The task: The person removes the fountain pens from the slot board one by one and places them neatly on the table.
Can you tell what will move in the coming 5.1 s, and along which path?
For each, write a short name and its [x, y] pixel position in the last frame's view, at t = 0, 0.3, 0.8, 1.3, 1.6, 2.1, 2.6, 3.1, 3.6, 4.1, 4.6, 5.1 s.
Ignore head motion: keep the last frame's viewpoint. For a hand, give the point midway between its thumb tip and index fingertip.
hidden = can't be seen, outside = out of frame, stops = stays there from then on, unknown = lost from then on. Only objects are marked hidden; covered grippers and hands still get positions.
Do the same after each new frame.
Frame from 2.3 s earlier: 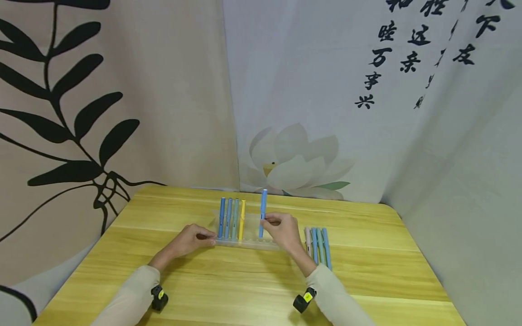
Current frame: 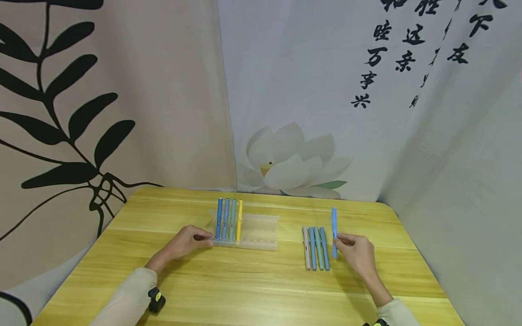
bright blue fountain pen: [334, 233] [336, 238] [335, 246] stops
right hand: [330, 237] [331, 241] [331, 249] [330, 250] [330, 250] [325, 236] [302, 227] [277, 224] [254, 226] [240, 227] [233, 227] [233, 229]

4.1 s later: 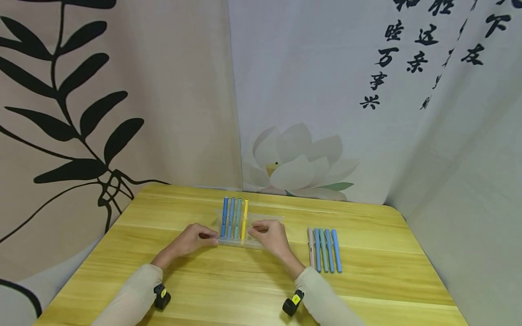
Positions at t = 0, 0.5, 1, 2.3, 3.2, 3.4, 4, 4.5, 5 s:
yellow fountain pen: [245, 220] [245, 221] [244, 221] [266, 216] [303, 219] [314, 224] [338, 233] [347, 241] [347, 248]
right hand: [245, 227] [238, 227] [238, 228] [259, 221] [296, 225] [306, 229] [331, 237] [341, 245] [341, 251]

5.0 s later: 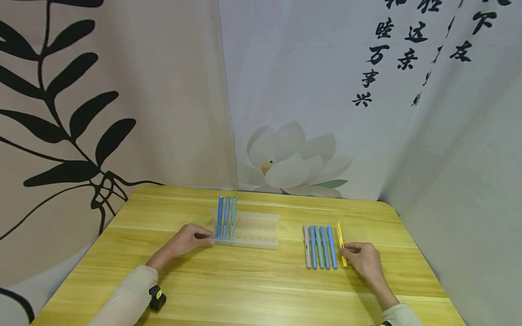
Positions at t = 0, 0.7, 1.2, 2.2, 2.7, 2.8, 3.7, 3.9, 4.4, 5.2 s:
right hand: [336, 248] [336, 250] [333, 238] [280, 224] [253, 225] [248, 227] [229, 225] [228, 226] [227, 226] [236, 216]

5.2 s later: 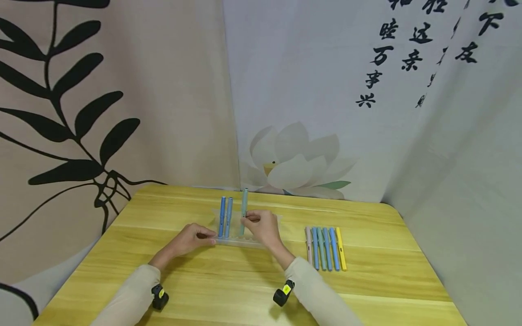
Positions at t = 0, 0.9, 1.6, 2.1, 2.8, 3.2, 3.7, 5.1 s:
pale teal fountain pen: [244, 213] [275, 214] [294, 217] [311, 220] [337, 226] [347, 234] [351, 244] [346, 249]
right hand: [238, 217] [268, 218] [289, 221] [306, 224] [331, 231] [341, 238] [346, 248] [344, 241]

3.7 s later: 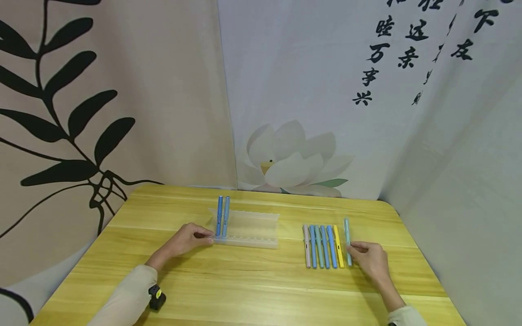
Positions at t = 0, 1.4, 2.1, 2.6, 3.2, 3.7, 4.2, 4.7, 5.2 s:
right hand: [343, 246] [341, 239] [306, 225] [281, 222] [253, 223] [235, 225] [224, 224] [220, 225] [220, 224]

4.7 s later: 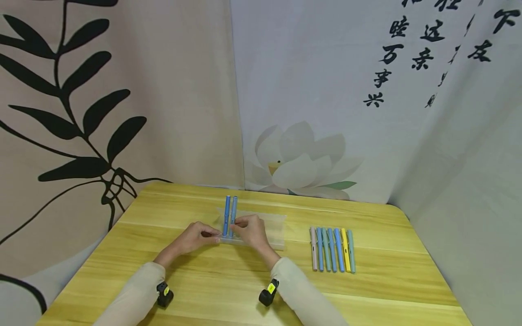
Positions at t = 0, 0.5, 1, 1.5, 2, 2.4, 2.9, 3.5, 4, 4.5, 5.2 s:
grey-blue fountain pen: [233, 217] [234, 216] [235, 212] [247, 211] [266, 213] [285, 216] [306, 221] [329, 224] [348, 231] [362, 240] [361, 249]
right hand: [227, 224] [227, 224] [228, 216] [241, 216] [260, 218] [279, 221] [300, 225] [324, 228] [342, 234] [356, 242] [357, 252]

